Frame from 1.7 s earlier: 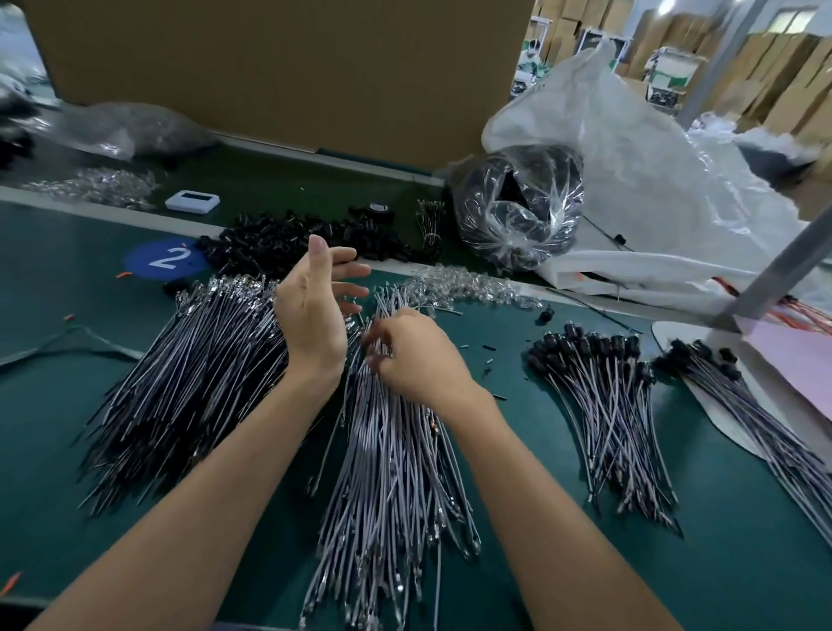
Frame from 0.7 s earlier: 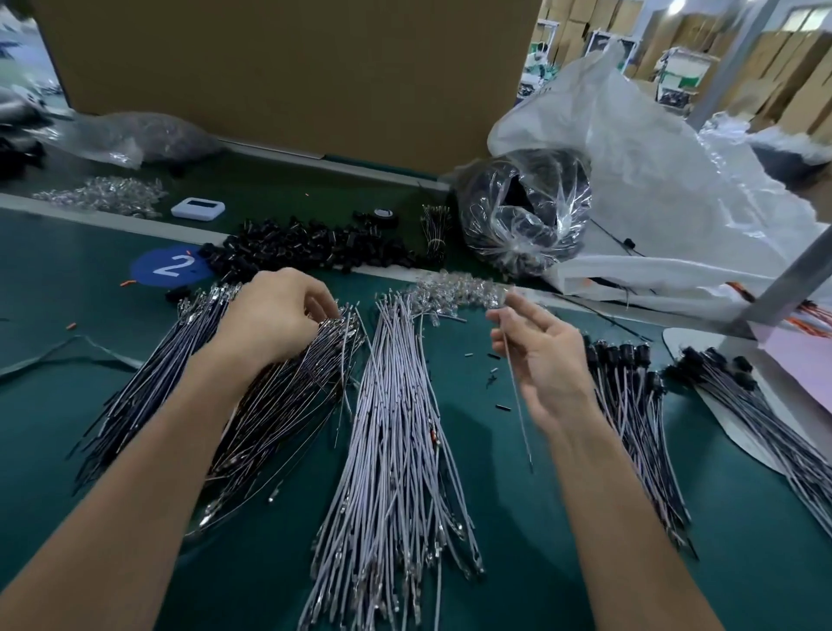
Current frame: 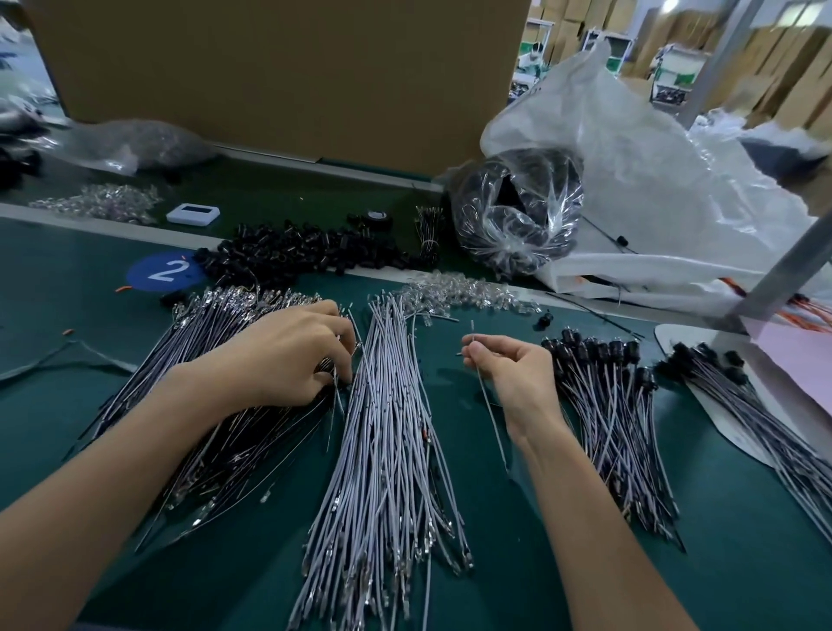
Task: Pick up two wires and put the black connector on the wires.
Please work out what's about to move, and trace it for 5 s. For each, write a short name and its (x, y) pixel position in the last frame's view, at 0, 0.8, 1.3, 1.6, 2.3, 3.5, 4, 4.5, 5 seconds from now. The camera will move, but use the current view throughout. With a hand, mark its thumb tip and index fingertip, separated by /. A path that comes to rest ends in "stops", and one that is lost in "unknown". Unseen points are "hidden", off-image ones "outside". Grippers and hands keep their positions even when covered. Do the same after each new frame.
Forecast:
gray wire: (487, 397) (474, 386) (498, 369) (490, 370) (466, 340) (456, 360) (464, 363) (457, 363) (448, 362)
black wire: (318, 371) (359, 317) (473, 360) (481, 383) (469, 345) (450, 357) (459, 361) (454, 364) (447, 364)
black connector: hidden hidden hidden hidden hidden (406, 303) (413, 309) (431, 317) (427, 333)
left hand: (341, 383)/(356, 385) (381, 310)/(388, 298) (481, 349)/(488, 348) (485, 358)/(491, 358) (342, 266)/(340, 262) (397, 301)/(405, 296) (405, 304)/(411, 296) (422, 318)/(426, 308) (430, 317)/(429, 318)
right hand: (469, 348)/(463, 341) (467, 317)/(464, 316) (492, 307)/(487, 306) (477, 309)/(468, 319) (451, 331)/(451, 328) (432, 343)/(438, 339) (443, 337)/(449, 333) (439, 339)/(445, 335) (430, 346)/(436, 341)

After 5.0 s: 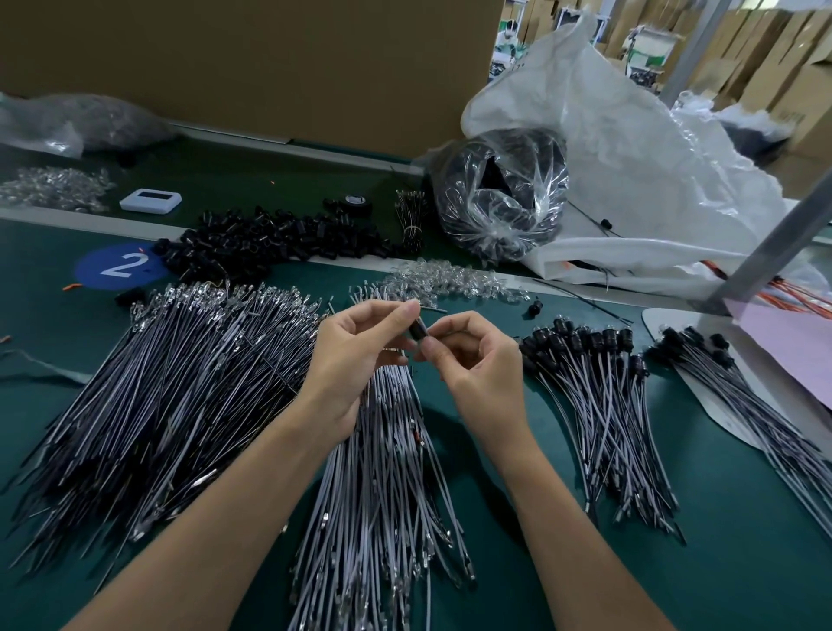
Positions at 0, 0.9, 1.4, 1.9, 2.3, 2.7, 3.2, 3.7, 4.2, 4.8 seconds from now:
gray wire: (439, 358) (443, 355) (448, 362) (446, 367) (450, 357) (451, 358) (452, 358) (448, 355) (423, 324) (386, 296)
black wire: (438, 360) (442, 364) (445, 365) (445, 372) (447, 359) (448, 360) (450, 361) (445, 358) (421, 326) (384, 302)
black connector: (416, 328) (408, 315) (423, 324) (423, 327) (419, 322) (425, 328) (425, 324) (428, 329) (435, 335) (451, 313)
left hand: (419, 311)/(418, 311) (397, 313)/(398, 298) (409, 330)/(405, 314) (412, 335)/(404, 319) (408, 326)/(399, 314) (415, 334)/(404, 323) (418, 330)/(406, 321) (423, 331)/(424, 316) (394, 298)/(400, 294) (324, 273)/(325, 273)
right hand: (419, 341)/(426, 336) (432, 333)/(430, 339) (437, 327)/(433, 333) (425, 341)/(430, 331) (443, 334)/(435, 323) (442, 336)/(437, 333) (445, 328)/(441, 319) (431, 338)/(434, 321) (431, 343)/(438, 332) (445, 323)/(455, 318)

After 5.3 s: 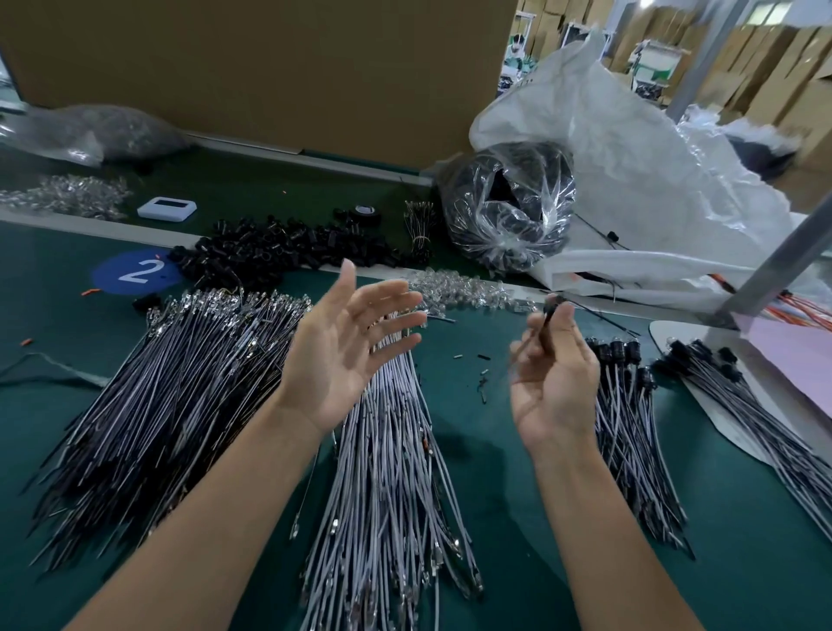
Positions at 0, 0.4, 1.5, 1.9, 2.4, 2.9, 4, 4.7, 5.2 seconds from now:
gray wire: (520, 354) (467, 405) (456, 410) (456, 410) (460, 400) (460, 401) (466, 409) (465, 403) (463, 396)
black wire: (523, 359) (470, 418) (459, 420) (460, 420) (461, 406) (461, 408) (468, 415) (468, 410) (465, 403)
black connector: (553, 307) (442, 331) (423, 334) (421, 334) (426, 335) (426, 335) (428, 336) (438, 327) (438, 322)
left hand: (361, 271)/(408, 292) (442, 332)/(453, 330) (410, 304)/(418, 293) (410, 306)/(416, 295) (416, 315)/(418, 305) (418, 319)/(422, 302) (424, 323)/(434, 310) (454, 350)/(459, 326) (452, 342)/(458, 312)
right hand: (555, 307)/(537, 308) (437, 338)/(450, 314) (419, 355)/(419, 357) (421, 355)/(419, 353) (421, 355)/(426, 353) (421, 356)/(428, 355) (422, 355)/(426, 353) (439, 347)/(432, 336) (436, 347)/(429, 338)

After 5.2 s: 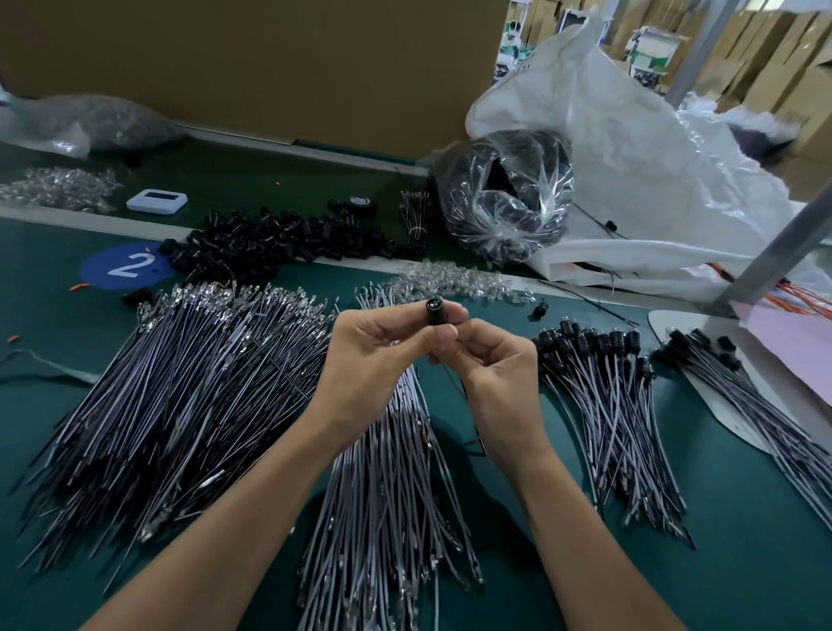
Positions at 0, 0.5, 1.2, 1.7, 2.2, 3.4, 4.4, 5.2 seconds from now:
gray wire: (462, 388) (460, 389) (461, 388) (441, 376) (426, 371) (384, 374) stops
black wire: (464, 394) (462, 395) (462, 395) (444, 381) (423, 376) (381, 380) (387, 375) (389, 381)
black connector: (435, 312) (434, 311) (443, 312) (437, 317) (437, 308) (419, 320) (445, 343) (449, 349)
small clear bulb: hidden hidden hidden hidden hidden (431, 301) (461, 339) (464, 345)
left hand: (450, 332)/(456, 302) (450, 330)/(457, 307) (454, 337)/(454, 315) (444, 336)/(450, 308) (441, 330)/(437, 300) (415, 330)/(423, 323) (437, 354)/(442, 334) (440, 359)/(446, 340)
right hand: (434, 338)/(426, 329) (427, 339)/(423, 321) (434, 333)/(425, 341) (416, 343)/(415, 346) (420, 342)/(416, 348) (437, 302)/(425, 298) (461, 340)/(456, 337) (462, 342)/(461, 345)

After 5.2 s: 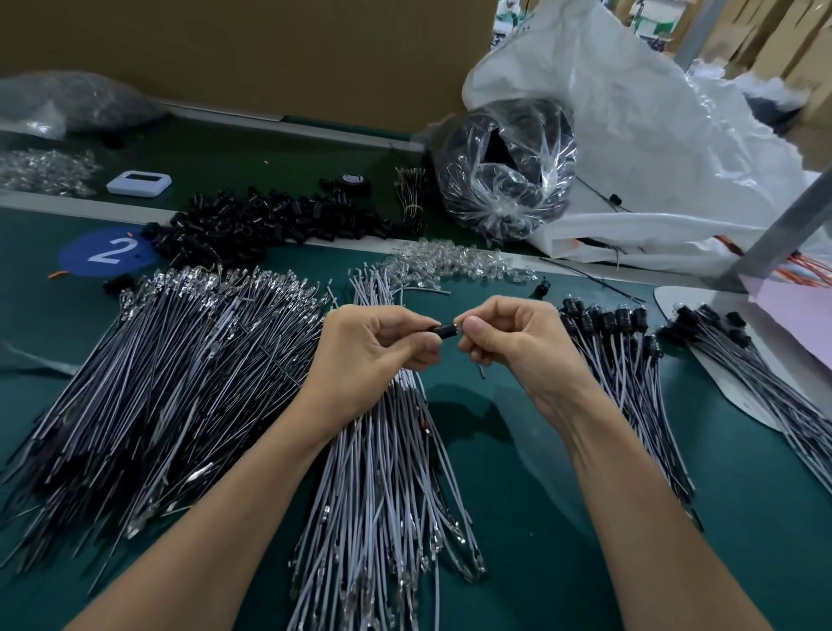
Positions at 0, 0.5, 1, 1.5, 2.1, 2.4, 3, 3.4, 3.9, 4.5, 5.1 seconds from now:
gray wire: (382, 362) (385, 366) (383, 368) (381, 371) (397, 370) (424, 380) (433, 383) (419, 385) (423, 377) (433, 387) (363, 376)
black wire: (382, 367) (385, 371) (383, 373) (381, 376) (390, 383) (420, 403) (429, 403) (419, 398) (422, 395) (431, 404) (361, 382)
black connector: (445, 332) (446, 338) (444, 339) (439, 341) (415, 292) (416, 302) (420, 302) (418, 305) (417, 295) (421, 305) (364, 292)
small clear bulb: (460, 328) (462, 335) (459, 336) (453, 336) (451, 351) (450, 359) (448, 375) stops
left hand: (435, 343)/(441, 322) (439, 348)/(443, 318) (437, 350)/(442, 330) (439, 357)/(446, 340) (420, 301)/(422, 296) (417, 295)/(435, 298) (422, 301)/(441, 300) (415, 299)/(435, 300) (416, 294)/(432, 291) (425, 300)/(441, 297) (357, 276)/(372, 291)
right hand: (459, 324)/(458, 328) (459, 329)/(459, 336) (458, 333)/(456, 337) (448, 334)/(446, 334) (404, 330)/(398, 342) (411, 325)/(402, 347) (421, 324)/(413, 344) (407, 326)/(407, 346) (411, 314)/(402, 328) (419, 324)/(422, 356) (457, 348)/(441, 329)

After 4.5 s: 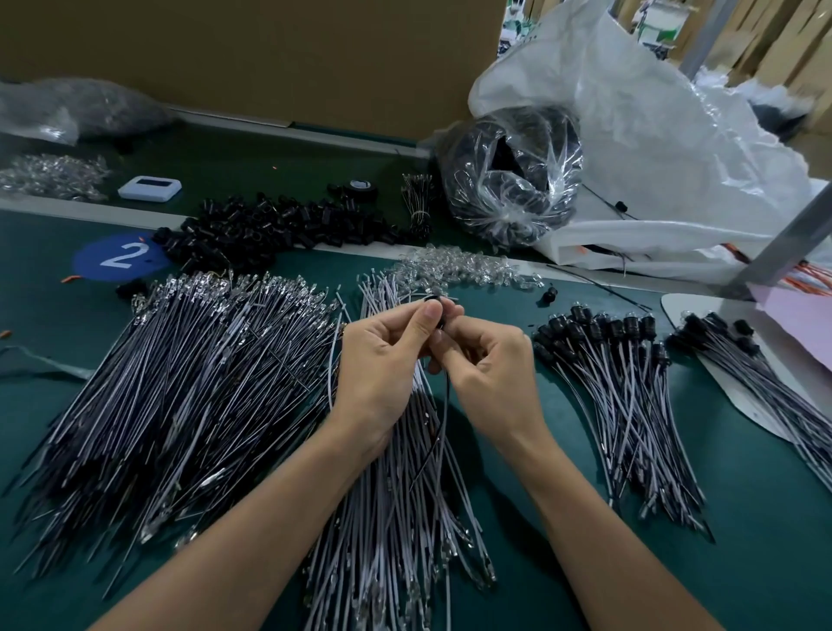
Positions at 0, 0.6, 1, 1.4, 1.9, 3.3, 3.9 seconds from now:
gray wire: (446, 393) (376, 381) (371, 365) (382, 373) (385, 375) (393, 383) (740, 338)
black wire: (445, 410) (373, 388) (368, 370) (379, 378) (382, 381) (390, 389) (754, 342)
black connector: (434, 311) (377, 298) (425, 313) (444, 335) (448, 338) (458, 356) (749, 259)
small clear bulb: (462, 382) (462, 382) (473, 326) (470, 321) (464, 332) (469, 357) (767, 235)
left hand: (440, 307)/(455, 304) (371, 282)/(385, 297) (425, 327)/(423, 310) (451, 362)/(446, 334) (452, 360)/(447, 333) (456, 368)/(457, 345) (407, 269)/(438, 278)
right hand: (431, 330)/(435, 362) (468, 354)/(452, 335) (472, 327)/(475, 317) (470, 322)/(473, 312) (464, 332)/(461, 324) (462, 364)/(470, 360) (771, 228)/(717, 246)

